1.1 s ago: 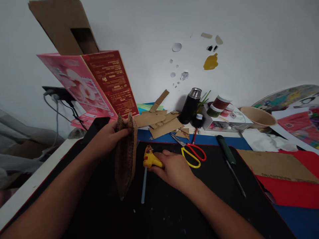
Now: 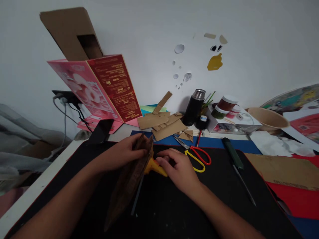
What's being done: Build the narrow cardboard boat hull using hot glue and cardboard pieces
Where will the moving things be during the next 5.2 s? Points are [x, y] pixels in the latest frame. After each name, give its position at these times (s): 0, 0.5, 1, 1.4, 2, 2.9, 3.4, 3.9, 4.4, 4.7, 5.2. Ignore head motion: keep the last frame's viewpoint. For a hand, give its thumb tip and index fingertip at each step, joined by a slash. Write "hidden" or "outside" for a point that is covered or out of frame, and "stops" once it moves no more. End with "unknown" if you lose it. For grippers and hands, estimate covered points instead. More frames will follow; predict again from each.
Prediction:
narrow cardboard boat hull: [131, 183] [156, 180] [165, 173] [168, 172] [162, 173] [146, 174] [119, 152] [116, 153] [142, 177] [149, 184] [147, 179]
yellow hot glue gun: [153, 166] [148, 167] [148, 167] [148, 167] [148, 167] [148, 167] [150, 167] [154, 155] [176, 141] [175, 143] [174, 146]
left hand: [148, 151]/[151, 146] [159, 153]/[157, 145] [163, 149]/[153, 142] [162, 146]/[153, 142] [161, 145]/[156, 146] [154, 142]/[154, 145] [129, 119]/[129, 122] [126, 118]/[127, 123] [158, 143]/[154, 150] [165, 151]/[160, 158] [160, 140]/[159, 143]
right hand: [157, 158]/[156, 157] [159, 155]/[155, 157] [166, 148]/[162, 153] [168, 147]/[165, 150] [164, 151]/[163, 148] [162, 154]/[159, 154] [150, 182]/[150, 159] [156, 163]/[155, 150] [178, 137]/[176, 144] [177, 137]/[174, 147] [177, 137]/[172, 146]

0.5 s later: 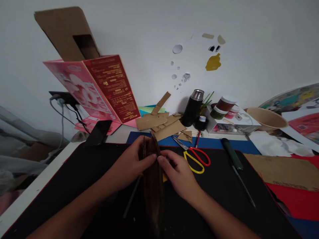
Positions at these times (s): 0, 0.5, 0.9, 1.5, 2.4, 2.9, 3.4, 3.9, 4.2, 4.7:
narrow cardboard boat hull: [154, 183] [163, 176] [166, 175] [160, 176] [144, 177] [116, 154] [112, 156] [140, 181] [146, 188] [144, 182]
yellow hot glue gun: [162, 177] [162, 177] [162, 177] [162, 177] [162, 177] [148, 169] [153, 156] [175, 143] [173, 145] [173, 148]
left hand: [157, 155]/[155, 146] [160, 151]/[151, 144] [160, 148]/[151, 144] [158, 146]/[154, 148] [152, 144]/[152, 147] [126, 121]/[126, 124] [122, 120]/[125, 125] [155, 146]/[152, 152] [162, 154]/[158, 160] [157, 143]/[157, 145]
right hand: [157, 157]/[153, 159] [164, 150]/[160, 155] [166, 149]/[163, 152] [162, 153]/[161, 150] [160, 157]/[157, 156] [148, 185]/[148, 161] [155, 165]/[154, 151] [177, 139]/[174, 145] [175, 138]/[172, 149] [176, 139]/[171, 148]

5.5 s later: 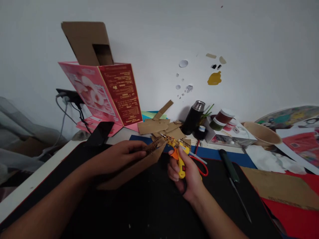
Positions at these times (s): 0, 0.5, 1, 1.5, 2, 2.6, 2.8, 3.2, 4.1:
narrow cardboard boat hull: [134, 170] [124, 164] [126, 163] [125, 164] [120, 165] stops
yellow hot glue gun: [178, 151] [174, 153] [175, 156] [176, 157] [175, 159] [176, 158] stops
left hand: [149, 153]/[151, 155] [139, 148]/[144, 149] [140, 148]/[143, 151] [138, 148]/[142, 151] [136, 149]/[140, 152] [136, 151]/[141, 153] stops
right hand: [178, 146]/[169, 153] [171, 150]/[164, 160] [169, 156]/[164, 170] [167, 158]/[170, 183] [166, 161]/[169, 187] stops

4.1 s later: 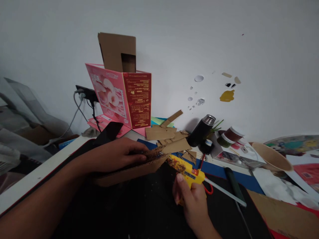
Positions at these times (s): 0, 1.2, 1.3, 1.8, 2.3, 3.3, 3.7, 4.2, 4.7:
right hand: [178, 173]/[176, 201] [179, 172]/[178, 200] [179, 172]/[178, 200] [181, 171]/[179, 199] [181, 171]/[178, 198] [180, 170]/[178, 198] [181, 168]/[178, 197] stops

